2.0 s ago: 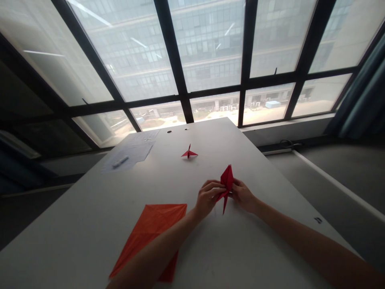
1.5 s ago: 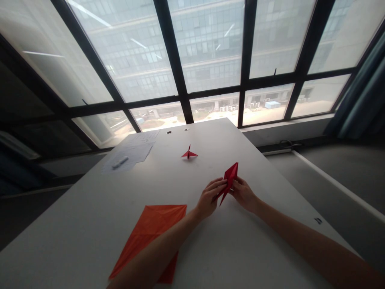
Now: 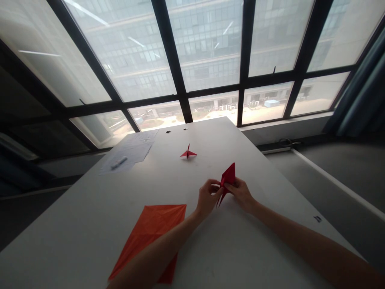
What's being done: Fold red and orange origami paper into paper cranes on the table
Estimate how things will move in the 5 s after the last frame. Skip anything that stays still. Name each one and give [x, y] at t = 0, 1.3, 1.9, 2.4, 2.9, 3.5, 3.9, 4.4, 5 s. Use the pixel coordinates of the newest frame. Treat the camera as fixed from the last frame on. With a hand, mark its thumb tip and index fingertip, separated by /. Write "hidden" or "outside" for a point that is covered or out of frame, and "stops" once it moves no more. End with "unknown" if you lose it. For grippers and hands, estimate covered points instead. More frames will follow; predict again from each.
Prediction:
red origami crane: [228, 179] [225, 181] [230, 177] [224, 175] [229, 176] [221, 180] [226, 198] [230, 201] [231, 199]
left hand: [223, 188]/[222, 185] [220, 184]/[217, 176] [226, 189]/[226, 185] [224, 188]/[223, 187] [227, 193]/[226, 187] [213, 179]/[215, 179] [219, 183]/[220, 183] [218, 182]/[220, 181] [218, 184]/[215, 184]
right hand: [225, 184]/[225, 181] [223, 185]/[222, 183] [226, 181]/[227, 181] [224, 184]/[223, 183] [228, 179]/[227, 180] [234, 175]/[227, 173] [221, 191]/[223, 192] [222, 193]/[222, 194] [223, 190]/[223, 191]

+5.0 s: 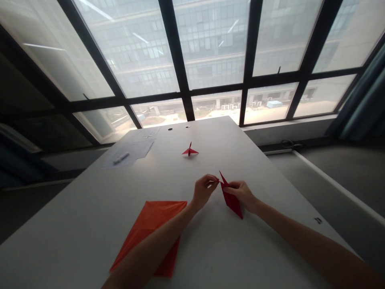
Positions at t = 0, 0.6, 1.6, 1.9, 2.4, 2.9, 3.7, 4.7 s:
red origami crane: [231, 197] [231, 198] [224, 195] [223, 199] [227, 192] [226, 187] stops
left hand: [219, 182]/[216, 182] [221, 183]/[221, 181] [218, 180]/[219, 180] [220, 182]/[220, 182] [223, 183]/[218, 174] [224, 185]/[223, 185] [222, 183]/[223, 180] [221, 183]/[223, 181]
right hand: [224, 189]/[223, 189] [223, 188]/[222, 188] [228, 188]/[219, 185] [225, 197]/[221, 197] [226, 186]/[226, 190] [228, 181]/[227, 183] [227, 180]/[224, 180] [227, 185]/[228, 185]

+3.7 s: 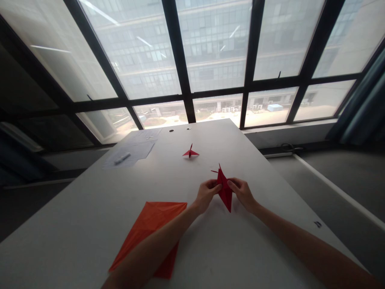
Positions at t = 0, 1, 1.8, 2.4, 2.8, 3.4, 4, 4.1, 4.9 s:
red origami crane: [224, 189] [223, 190] [223, 190] [222, 188] [221, 186] [221, 181] stops
left hand: [222, 185]/[223, 182] [222, 185]/[223, 183] [222, 185]/[221, 183] [222, 192]/[225, 192] [223, 190]/[222, 189] [223, 185]/[217, 171] [224, 187]/[222, 180] [224, 187]/[222, 181] [224, 187]/[224, 184]
right hand: [227, 183]/[225, 182] [228, 187]/[228, 187] [226, 184]/[226, 184] [227, 189]/[224, 190] [226, 189]/[224, 191] [226, 185]/[222, 186] [224, 186]/[224, 187] [223, 188]/[224, 187] [225, 185]/[226, 190]

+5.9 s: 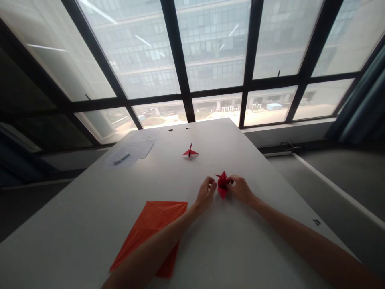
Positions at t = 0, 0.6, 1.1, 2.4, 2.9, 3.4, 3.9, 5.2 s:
red origami crane: [223, 184] [213, 157] [212, 154] stops
orange paper sheet: [155, 230] [155, 230] [155, 230] [224, 194] [221, 190] [222, 188] [222, 192] [220, 191]
left hand: [216, 183]/[216, 186] [207, 176]/[212, 181] [213, 175]/[216, 174] [222, 195]/[221, 178] [219, 200]/[218, 179] [215, 189]/[219, 185] [218, 195]/[223, 181] [209, 183]/[212, 185]
right hand: [227, 184]/[225, 184] [217, 156]/[215, 155] [221, 162]/[219, 161] [225, 192]/[223, 177] [229, 191]/[224, 177] [235, 183]/[229, 183] [228, 193]/[225, 186] [230, 189]/[229, 194]

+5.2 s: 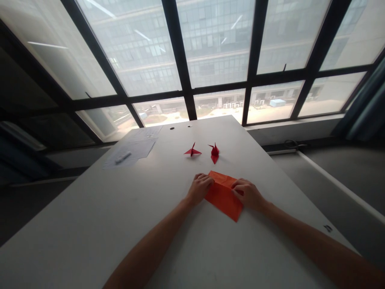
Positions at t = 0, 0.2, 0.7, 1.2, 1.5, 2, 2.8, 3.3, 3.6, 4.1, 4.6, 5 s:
left hand: [212, 183]/[214, 186] [214, 188]/[217, 185] [220, 201]/[220, 189] [217, 192]/[221, 186] [219, 191]/[221, 188] [217, 188]/[219, 188] [213, 181]/[216, 178] [212, 184]/[214, 184] [209, 179]/[210, 177] [217, 191]/[222, 188] [218, 192]/[223, 186] [215, 189]/[218, 188]
right hand: [233, 189]/[232, 195] [233, 192]/[232, 197] [232, 192]/[226, 189] [232, 190]/[232, 189] [231, 189]/[230, 190] [233, 190]/[233, 193] [236, 180]/[237, 185] [236, 191]/[236, 193] [237, 183]/[239, 187] [240, 180]/[236, 183] [232, 199]/[230, 187] [233, 196]/[230, 189]

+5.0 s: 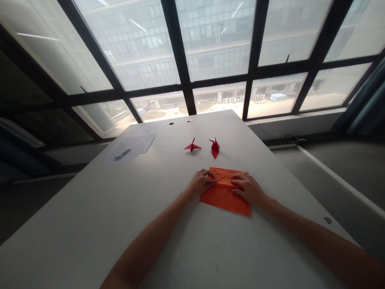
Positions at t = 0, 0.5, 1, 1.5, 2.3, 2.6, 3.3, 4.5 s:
orange paper sheet: [225, 189] [227, 189] [227, 188] [227, 195] [229, 204] [231, 200] [229, 181] [228, 187]
left hand: [215, 183]/[218, 183] [218, 183]/[219, 185] [217, 181]/[218, 181] [221, 193]/[221, 191] [211, 174]/[225, 193] [228, 195]/[234, 183] [212, 173]/[215, 173] [220, 185]/[220, 185]
right hand: [233, 190]/[230, 184] [234, 183]/[235, 187] [236, 179]/[236, 182] [233, 185]/[233, 188] [238, 181]/[237, 184] [239, 179]/[238, 182] [242, 172]/[240, 173] [236, 181]/[234, 184]

